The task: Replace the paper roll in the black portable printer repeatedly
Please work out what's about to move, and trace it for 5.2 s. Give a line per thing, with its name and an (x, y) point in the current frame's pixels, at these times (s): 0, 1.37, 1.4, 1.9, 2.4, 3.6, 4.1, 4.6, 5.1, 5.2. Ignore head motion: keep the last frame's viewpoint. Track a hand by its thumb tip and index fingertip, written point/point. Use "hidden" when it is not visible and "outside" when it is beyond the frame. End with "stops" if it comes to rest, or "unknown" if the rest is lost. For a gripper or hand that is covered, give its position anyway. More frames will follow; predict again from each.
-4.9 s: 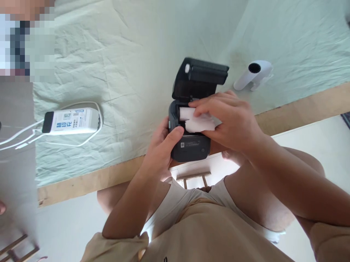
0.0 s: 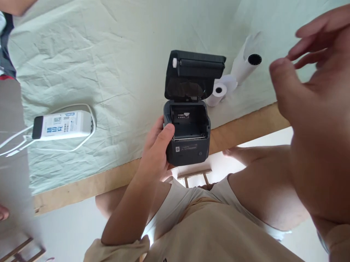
white paper roll with wide black core: (246, 68) (255, 75) (255, 75) (251, 70) (250, 75) hidden (186, 121) (189, 131) (191, 147) (192, 149)
left hand: (174, 117)/(177, 118) (173, 118)/(178, 119) (173, 118)/(178, 119) (174, 118)/(178, 119) (174, 118)/(179, 118) (178, 121)/(178, 117) (181, 121)/(178, 116) (192, 133)/(178, 118) (190, 139)/(168, 108) (190, 140)/(169, 108)
right hand: (244, 83)/(260, 51) (236, 87)/(247, 51) (236, 86)/(247, 52) (237, 84)/(247, 61) (234, 86)/(242, 67) (256, 84)/(279, 23) (197, 117)/(195, 126) (214, 139)/(212, 139) (209, 122)/(222, 121) (202, 129)/(226, 134)

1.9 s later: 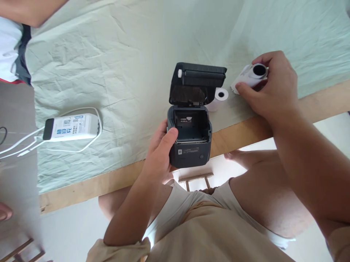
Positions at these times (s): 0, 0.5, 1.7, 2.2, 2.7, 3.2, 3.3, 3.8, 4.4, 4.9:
white paper roll with wide black core: (252, 76) (250, 81) (287, 61) (190, 125) (192, 134) (194, 149) (195, 151) (193, 149) stops
left hand: (178, 121)/(181, 122) (178, 121)/(182, 121) (182, 124)/(182, 120) (184, 124)/(181, 119) (194, 136)/(181, 121) (193, 141)/(172, 111) (193, 142)/(173, 111) (188, 127)/(182, 117) (171, 119)/(180, 120) (175, 119)/(174, 125)
right hand: (239, 89)/(248, 67) (236, 91)/(244, 73) (256, 91)/(277, 37) (199, 120)/(198, 129) (216, 142)/(214, 142) (211, 126)/(223, 125) (204, 132)/(228, 137) (195, 133)/(222, 134) stops

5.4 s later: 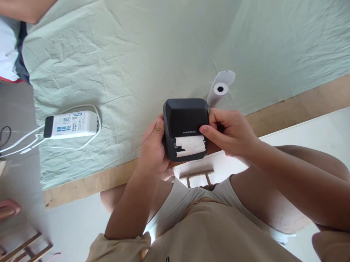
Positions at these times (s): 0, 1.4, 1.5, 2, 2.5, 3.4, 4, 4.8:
white paper roll with narrow core: (218, 93) (218, 93) (218, 93) (218, 93) (218, 92) (224, 94) (240, 75) (187, 119)
white paper roll with wide black core: (190, 145) (265, 61) (296, 45) (257, 67) stops
left hand: (171, 111)/(173, 123) (170, 114)/(178, 117) (171, 114)/(179, 116) (171, 112)/(178, 114) (174, 113)/(180, 118) (171, 113)/(179, 113) (176, 115)/(180, 116) (177, 116)/(179, 119)
right hand: (195, 128)/(220, 132) (245, 71)/(237, 63) (279, 37)/(280, 44) (238, 80)/(251, 60) (209, 102)/(213, 87) (218, 102)/(213, 77) (219, 101)/(244, 49) (202, 115)/(198, 122)

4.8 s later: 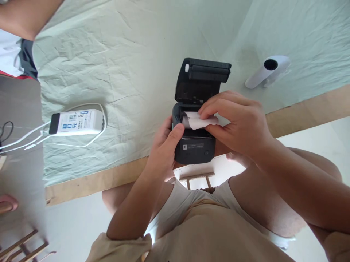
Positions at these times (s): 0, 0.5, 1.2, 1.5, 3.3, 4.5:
white paper roll with narrow core: (196, 120) (196, 129) (201, 147) (199, 145) (262, 70) (227, 96)
left hand: (185, 117)/(185, 120) (198, 131)/(184, 116) (198, 133)/(181, 110) (191, 121)/(186, 114) (183, 115)/(181, 112) (183, 117)/(183, 111)
right hand: (209, 117)/(206, 124) (201, 157)/(209, 156) (205, 125)/(198, 102) (200, 129)/(195, 102) (247, 93)/(244, 66) (250, 91)/(251, 65)

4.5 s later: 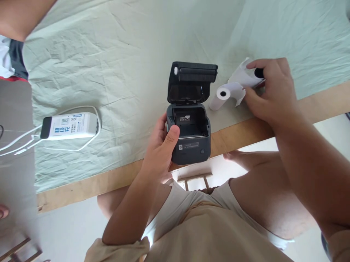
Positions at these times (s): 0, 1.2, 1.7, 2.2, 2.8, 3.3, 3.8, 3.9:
white paper roll with wide black core: (249, 76) (288, 58) (188, 124) (192, 133) (197, 150) (195, 148) (192, 148) (192, 150)
left hand: (177, 120)/(178, 113) (177, 119)/(178, 113) (177, 123)/(175, 115) (194, 135)/(176, 112) (193, 142)/(176, 115) (188, 129)/(182, 116) (168, 113)/(176, 123) (173, 115)/(176, 125)
right hand: (244, 92)/(244, 68) (257, 88)/(290, 26) (202, 119)/(196, 132) (205, 143)/(206, 142) (214, 125)/(238, 141) (201, 133)/(222, 137) (199, 137)/(221, 134) (200, 141)/(224, 131)

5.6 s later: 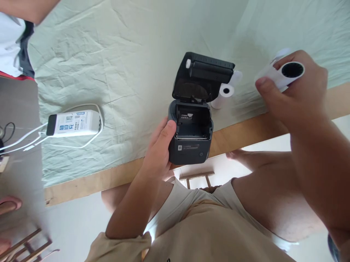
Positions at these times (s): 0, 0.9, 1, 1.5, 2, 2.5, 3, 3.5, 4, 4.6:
white paper roll with narrow core: (223, 95) (224, 93) (222, 97) (224, 96) (226, 98) (222, 97) (202, 120) (195, 118) (190, 131) (193, 132)
white paper roll with wide black core: (282, 75) (264, 79) stops
left hand: (173, 115)/(185, 124) (167, 114)/(184, 120) (169, 116)/(184, 118) (173, 114)/(184, 117) (172, 115)/(183, 118) (173, 114)/(184, 118) (182, 118)/(183, 121) (184, 121)/(185, 121) (183, 120)/(182, 122) (195, 138)/(178, 108)
right hand: (247, 82)/(265, 78) (216, 103)/(217, 88) (218, 107)/(215, 92) (218, 107)/(214, 87) (218, 109)/(216, 84) (216, 105)/(214, 81) (204, 124)/(197, 118) (201, 120)/(198, 125) (194, 134)/(196, 144) (216, 122)/(220, 94)

